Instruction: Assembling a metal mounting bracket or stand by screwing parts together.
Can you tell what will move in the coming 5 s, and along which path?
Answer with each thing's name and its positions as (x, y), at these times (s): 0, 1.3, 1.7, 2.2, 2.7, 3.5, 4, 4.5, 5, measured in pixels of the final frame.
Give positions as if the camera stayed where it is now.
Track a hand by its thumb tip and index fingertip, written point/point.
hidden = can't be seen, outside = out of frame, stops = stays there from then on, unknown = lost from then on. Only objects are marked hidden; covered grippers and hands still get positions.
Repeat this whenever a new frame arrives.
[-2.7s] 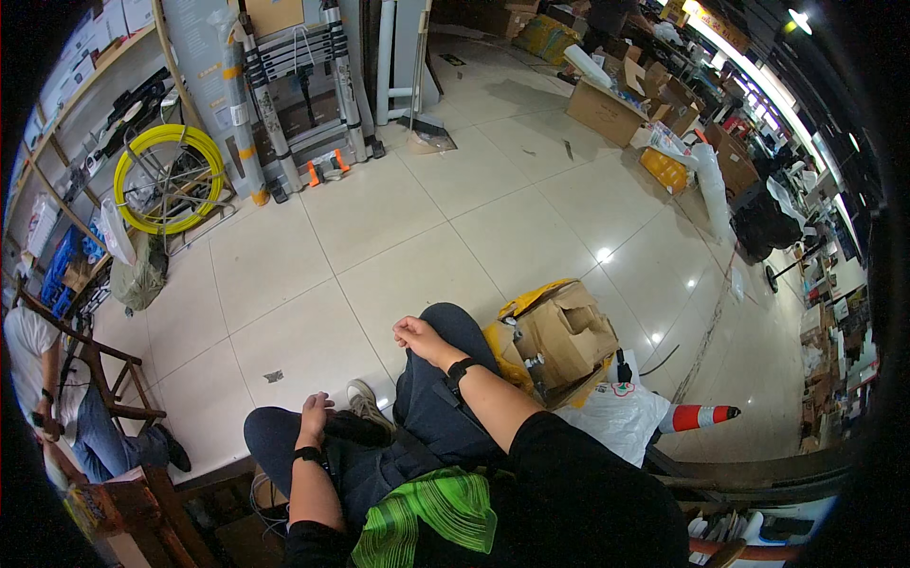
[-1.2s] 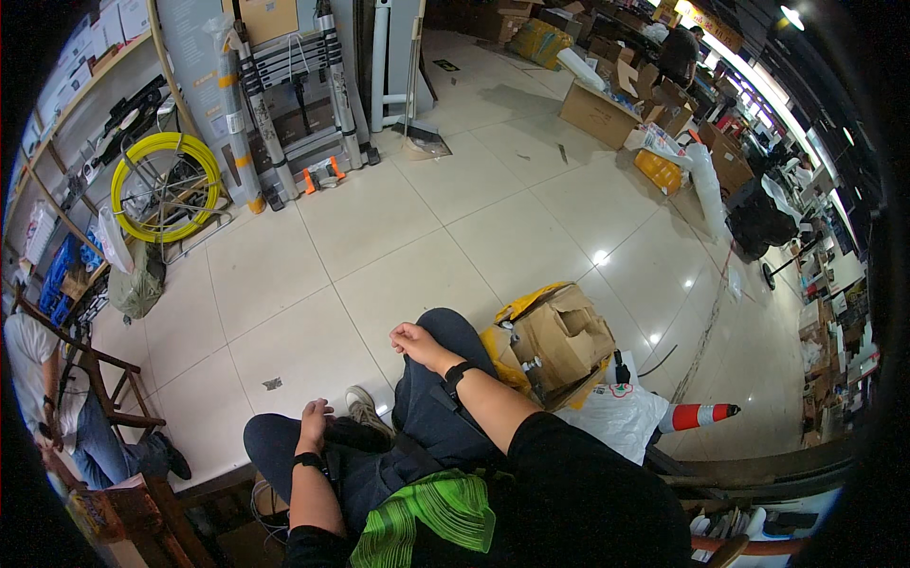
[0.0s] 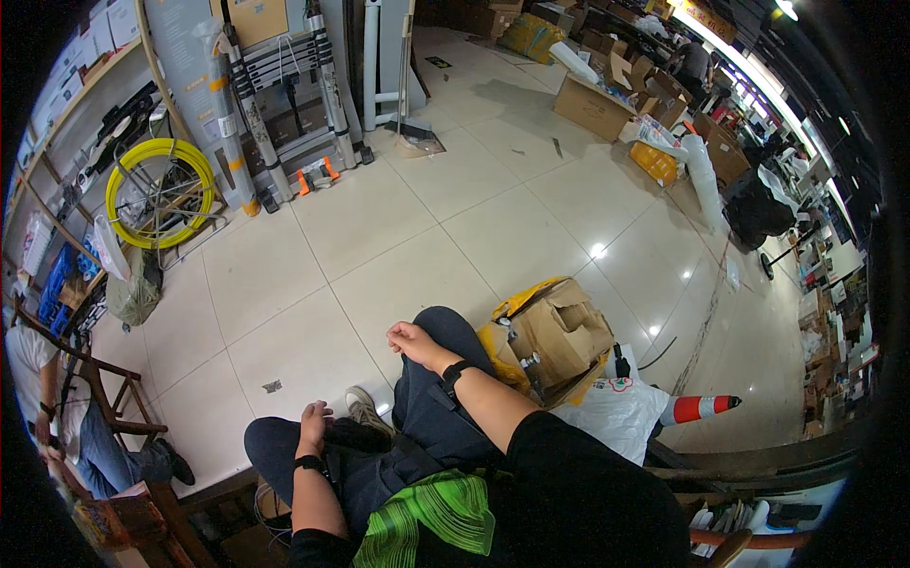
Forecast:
right hand: (387, 335)/(386, 338) (395, 353)/(386, 332) (395, 350)/(386, 333) (392, 353)/(384, 336) (392, 350)/(384, 336) (376, 350)/(373, 340) (373, 348)/(369, 345) stops

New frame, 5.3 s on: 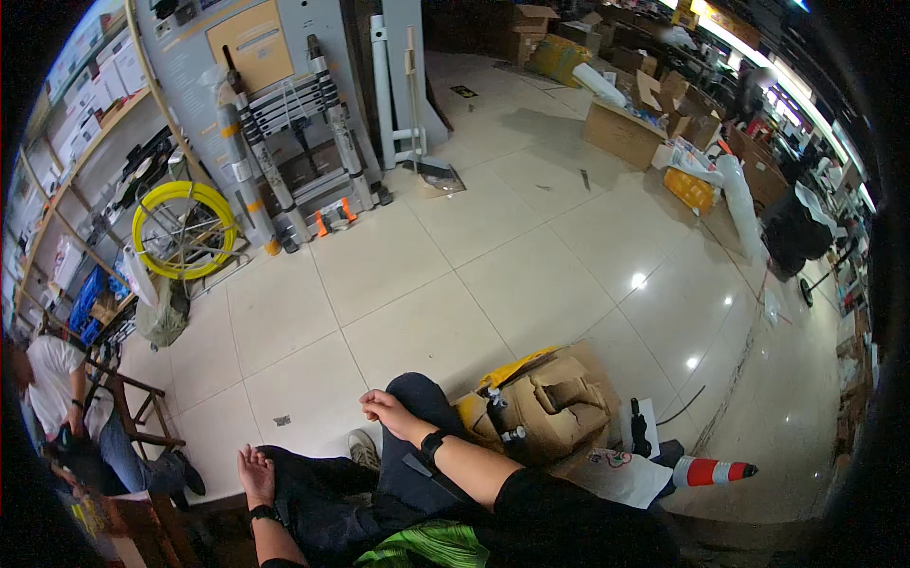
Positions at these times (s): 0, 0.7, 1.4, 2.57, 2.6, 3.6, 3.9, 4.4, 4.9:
silver metal tube with star knob: (515, 436) (515, 436) (515, 436) (515, 436) (515, 436) (529, 424) (532, 421) (546, 420) (486, 419)
left hand: (236, 451)/(246, 447) (235, 451)/(245, 443) (232, 450)/(243, 441) (225, 451)/(236, 445) (224, 452)/(236, 445) (216, 452)/(221, 457) (223, 474)/(227, 473) (225, 497)/(232, 498) (261, 491)/(284, 480)
right hand: (363, 404)/(360, 403) (357, 406)/(354, 403) (355, 404)/(353, 403) (358, 394)/(355, 392) (360, 392)/(357, 390) (520, 421)/(525, 415) (532, 417)/(535, 411) (559, 406)/(561, 403) (554, 399)/(551, 399)

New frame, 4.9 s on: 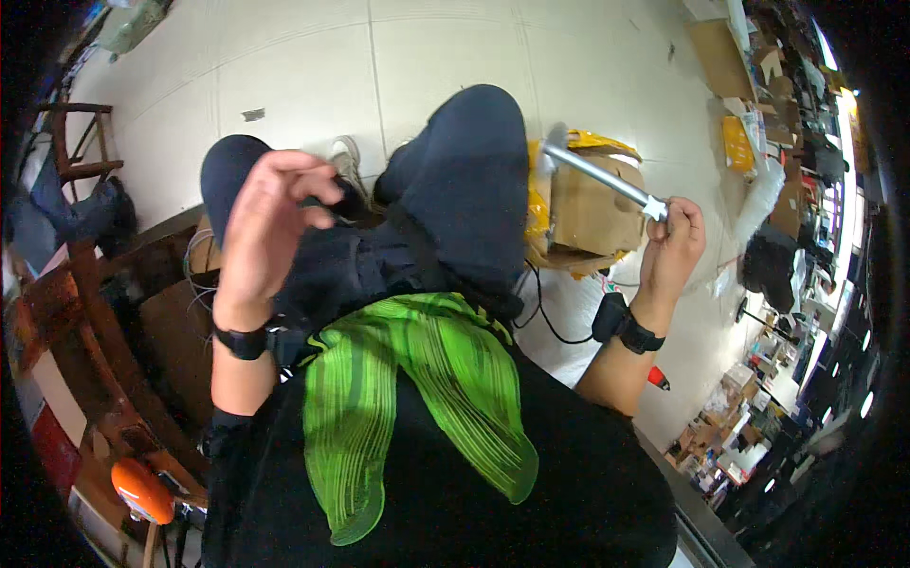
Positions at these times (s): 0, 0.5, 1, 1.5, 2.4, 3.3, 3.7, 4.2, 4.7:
silver metal tube with star knob: (609, 179) (359, 225) (384, 230) (439, 249) (430, 224) (464, 213) (429, 230) (435, 221) (443, 217)
round silver base plate: (550, 151) (283, 249) (274, 233) (383, 285) (363, 240) (398, 233) (359, 254) (371, 236) (373, 237)
left hand: (271, 179)/(313, 163) (267, 213)/(305, 184) (302, 245)/(303, 214) (410, 306)/(424, 297) (382, 268)/(344, 194) (418, 262)/(428, 209) (363, 248)/(352, 218) (400, 294)/(368, 187) (403, 278)/(361, 198)
right hand: (671, 204)/(669, 202) (476, 172)/(459, 181) (444, 238)/(441, 218) (399, 292)/(401, 273) (382, 248)/(383, 227) (405, 236)/(403, 216) (392, 252)/(395, 233) (405, 237)/(407, 221) (406, 242)/(409, 225)

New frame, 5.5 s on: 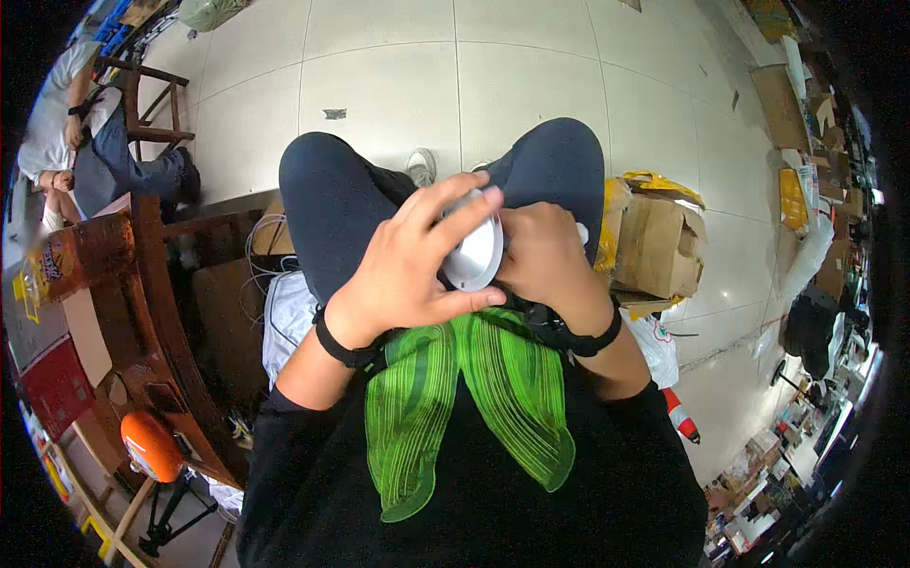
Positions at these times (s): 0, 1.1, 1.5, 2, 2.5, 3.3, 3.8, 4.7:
silver metal tube with star knob: (533, 239) (525, 249) (526, 246) (517, 246) (513, 250) (502, 255) (508, 239) (493, 253)
round silver base plate: (473, 244) (472, 252) (469, 245) (446, 255) (443, 260) (423, 257) (410, 250) (363, 251)
left hand: (497, 316)/(485, 185) (483, 319)/(450, 203) (482, 305)/(454, 209) (460, 227)/(452, 222) (464, 298)/(459, 226) (447, 275)/(449, 227) (373, 213)/(438, 183) (316, 194)/(399, 209)
right hand: (488, 254)/(487, 234) (495, 262)/(498, 245) (496, 259)/(499, 241) (493, 245)/(497, 238) (491, 254)/(501, 250) (483, 256)/(493, 255) (493, 243)/(502, 238) (481, 256)/(492, 253)

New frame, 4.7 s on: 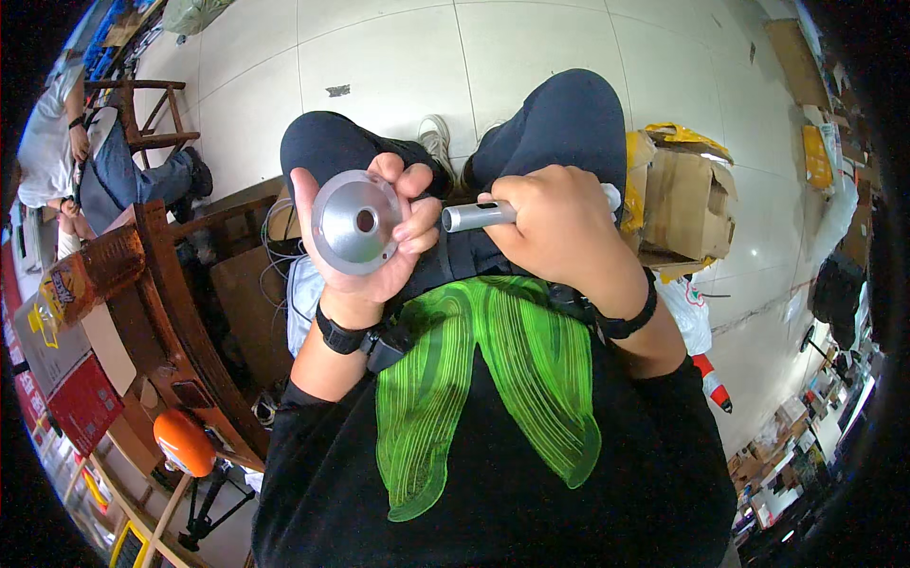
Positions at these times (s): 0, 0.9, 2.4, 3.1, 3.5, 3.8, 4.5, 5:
silver metal tube with star knob: (505, 212) (505, 213) (501, 223) (501, 225) (504, 218) (506, 226) (500, 223) (489, 236)
round silver base plate: (357, 222) (419, 220) (411, 229) (423, 234) (423, 212) (422, 254) (417, 226) (420, 249)
left hand: (301, 168)/(391, 172) (356, 258)/(440, 134) (347, 241)/(422, 201) (440, 355)/(412, 129) (433, 240)/(430, 159) (445, 288)/(444, 235) (341, 207)/(445, 164) (289, 353)/(451, 224)
right hand: (491, 216)/(504, 212) (493, 214)/(499, 208) (493, 218)/(504, 219) (484, 234)/(498, 228) (490, 223)/(504, 221) (482, 236)/(497, 230) (484, 227)/(496, 225) (473, 246)/(485, 236)

